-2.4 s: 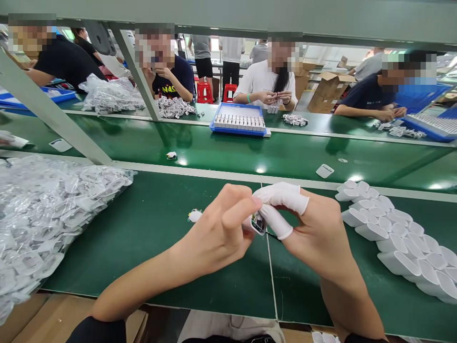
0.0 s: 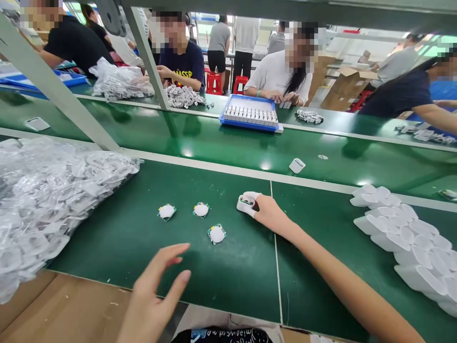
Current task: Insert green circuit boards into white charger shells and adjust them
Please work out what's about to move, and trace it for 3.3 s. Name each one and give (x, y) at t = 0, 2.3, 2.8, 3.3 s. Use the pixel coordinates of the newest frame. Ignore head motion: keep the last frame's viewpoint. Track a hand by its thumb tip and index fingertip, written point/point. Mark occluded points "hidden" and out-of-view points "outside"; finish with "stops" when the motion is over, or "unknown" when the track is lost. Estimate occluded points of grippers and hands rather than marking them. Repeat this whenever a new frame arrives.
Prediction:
white charger shell with circuit board inside: (247, 203) outside outside outside
left hand: (183, 263)/(184, 244) outside (237, 342)/outside (239, 333)/(231, 326)
right hand: (243, 208)/(241, 201) outside unknown

